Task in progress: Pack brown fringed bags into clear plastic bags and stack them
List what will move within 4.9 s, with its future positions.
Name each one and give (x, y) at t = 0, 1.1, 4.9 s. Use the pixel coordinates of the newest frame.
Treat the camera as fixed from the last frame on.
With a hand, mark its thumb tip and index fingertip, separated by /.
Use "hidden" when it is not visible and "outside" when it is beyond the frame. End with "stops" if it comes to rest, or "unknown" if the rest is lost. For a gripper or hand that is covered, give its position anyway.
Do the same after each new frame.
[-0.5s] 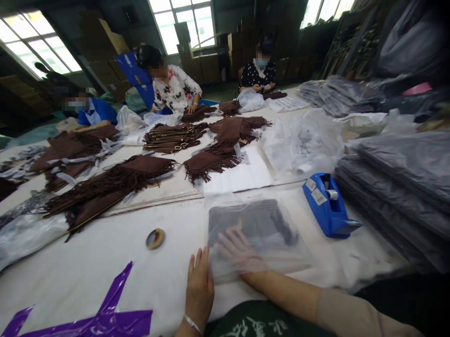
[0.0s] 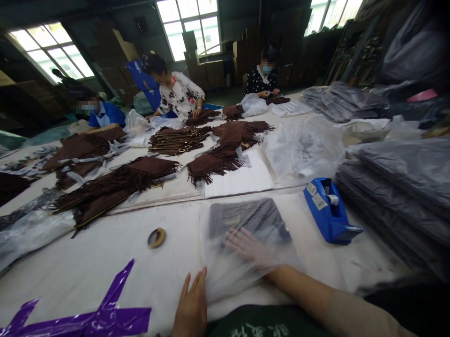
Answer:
clear plastic bag with a fringed bag inside: (246, 232) (237, 227) (237, 227)
left hand: (195, 298)/(205, 274) (201, 293)/(220, 272) unknown
right hand: (240, 249)/(226, 243) (286, 275)/(272, 259) (318, 134)/(316, 135)

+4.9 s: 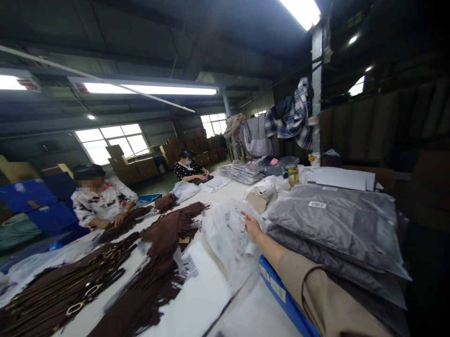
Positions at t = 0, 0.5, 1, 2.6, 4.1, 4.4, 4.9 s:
right hand: (239, 217)/(239, 216) outside outside outside outside outside (333, 317)/(324, 309)

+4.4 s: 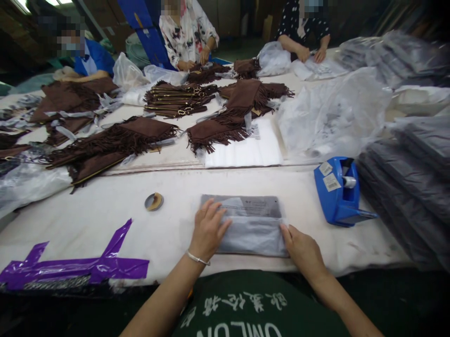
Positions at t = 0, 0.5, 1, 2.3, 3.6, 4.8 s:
clear plastic bag with a fringed bag inside: (243, 226) (243, 223) (243, 223) (239, 224) (240, 224) (233, 228)
strip of clear tape: hidden (377, 209) (375, 217) (240, 211) (242, 211) (214, 216)
left hand: (223, 220)/(223, 212) (232, 217)/(228, 217) (232, 217)/(228, 218) (228, 217)/(226, 219) (226, 217)/(226, 218) (203, 221)/(201, 224)
right hand: (282, 230)/(286, 238) (392, 212)/(377, 207) (385, 223)/(377, 221) (255, 211)/(246, 190) (256, 209)/(249, 182) (214, 215)/(220, 203)

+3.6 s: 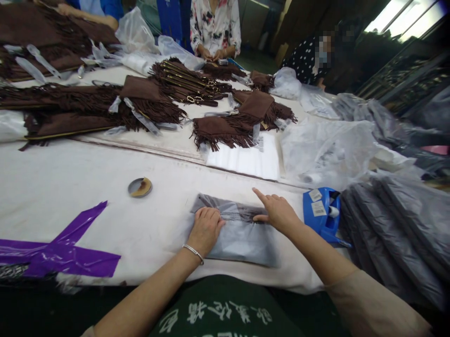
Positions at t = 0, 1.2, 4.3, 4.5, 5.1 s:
brown fringed bag with tag and wrist strap: (146, 93) (146, 93) (144, 90) (146, 93) (150, 82)
strip of clear tape: (239, 218) (209, 218) hidden hidden hidden
left hand: (223, 222)/(223, 222) (198, 221)/(194, 224) (119, 86)/(116, 87) (123, 88)/(118, 88) (137, 58)/(139, 64)
right hand: (254, 219)/(253, 191) (209, 216)/(217, 205) unknown

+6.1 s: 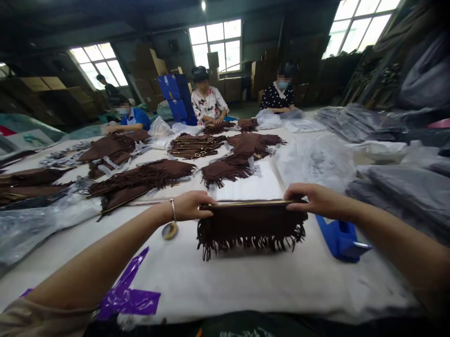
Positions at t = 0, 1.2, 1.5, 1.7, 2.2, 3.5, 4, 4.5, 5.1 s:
brown fringed bag with tag and wrist strap: (252, 225) (252, 242) (254, 242) (251, 242) (255, 248) (263, 249) (261, 247) (256, 246) (256, 246)
left hand: (212, 215)/(219, 210) (199, 247)/(199, 249) (205, 231)/(199, 234) (190, 238)/(188, 244) (146, 283)/(144, 283) unknown
right hand: (289, 209)/(288, 206) (240, 246)/(234, 231) (221, 239)/(213, 233) (225, 235)/(218, 232) (225, 271)/(215, 267) (231, 281)/(227, 261) (236, 277)/(222, 259) (234, 283)/(225, 256) (246, 267)/(230, 260)

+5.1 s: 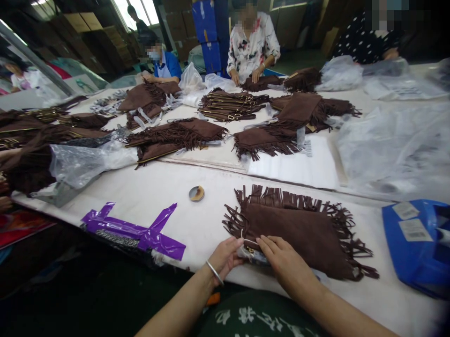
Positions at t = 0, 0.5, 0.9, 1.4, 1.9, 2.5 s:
brown fringed bag with tag and wrist strap: (295, 238) (296, 238) (296, 236) (302, 237) (307, 232) (310, 239)
left hand: (242, 240)/(248, 239) (233, 222)/(245, 226) (246, 213)/(258, 212) (279, 232)/(276, 211) (323, 269)/(337, 252) (330, 276)/(351, 272)
right hand: (276, 254)/(257, 240) (283, 262)/(261, 244) (286, 263)/(262, 244) (278, 273)/(259, 251) (393, 299)/(360, 284) (399, 260)/(358, 242)

